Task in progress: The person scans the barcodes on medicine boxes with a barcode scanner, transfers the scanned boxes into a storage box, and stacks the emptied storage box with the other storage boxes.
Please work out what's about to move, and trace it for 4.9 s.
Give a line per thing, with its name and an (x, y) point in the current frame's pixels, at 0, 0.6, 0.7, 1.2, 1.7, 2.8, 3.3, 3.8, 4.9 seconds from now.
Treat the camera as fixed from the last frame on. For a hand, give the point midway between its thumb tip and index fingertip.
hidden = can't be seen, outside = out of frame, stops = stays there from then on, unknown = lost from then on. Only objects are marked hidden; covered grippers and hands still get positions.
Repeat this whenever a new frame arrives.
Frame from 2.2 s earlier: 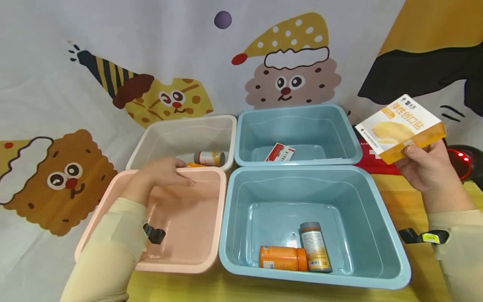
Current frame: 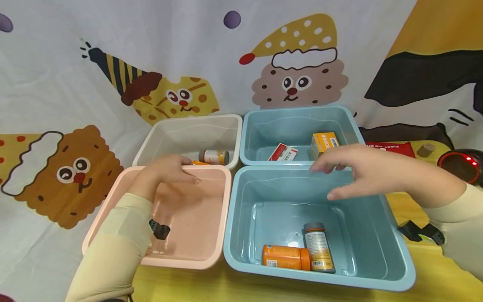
gray-capped bottle with white and yellow label: (319, 247) (319, 247) (319, 247) (319, 247) (323, 252) (314, 250) (305, 240) (286, 215) (297, 189)
right hand: (322, 185) (303, 225) (303, 230) (310, 240) (319, 248) (318, 245) (306, 243) (285, 216) (300, 191)

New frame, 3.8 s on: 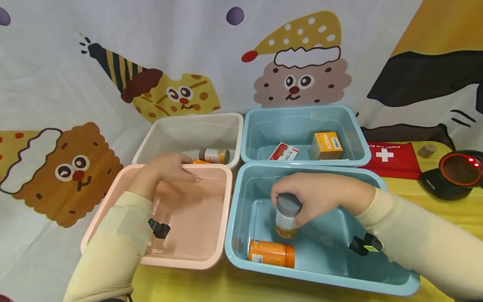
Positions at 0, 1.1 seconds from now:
gray-capped bottle with white and yellow label: (288, 216) (301, 190)
right hand: (286, 216) (303, 191)

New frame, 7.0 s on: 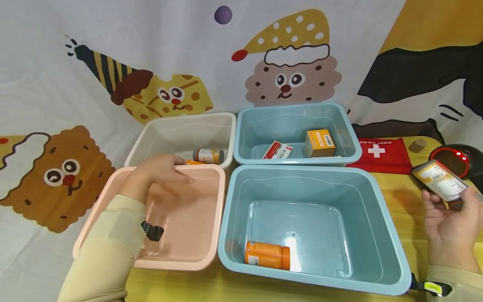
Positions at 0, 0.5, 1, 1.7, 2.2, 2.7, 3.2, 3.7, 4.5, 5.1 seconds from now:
gray-capped bottle with white and yellow label: hidden hidden (425, 114) (330, 88) (244, 100) (221, 113) (214, 124) (201, 155) stops

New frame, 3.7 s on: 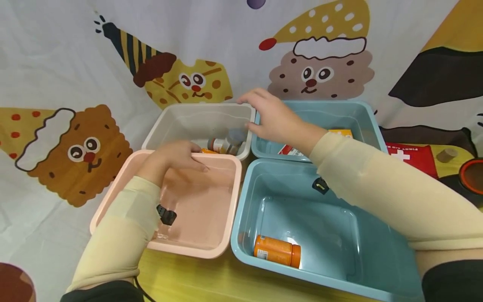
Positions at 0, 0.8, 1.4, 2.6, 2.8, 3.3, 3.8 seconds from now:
orange medicine bottle: (277, 252) (277, 252) (277, 252) (276, 251) (277, 251) (273, 240) (290, 228)
right hand: (243, 113) (251, 142) (263, 207) (289, 259) (288, 254) (280, 238) (294, 228)

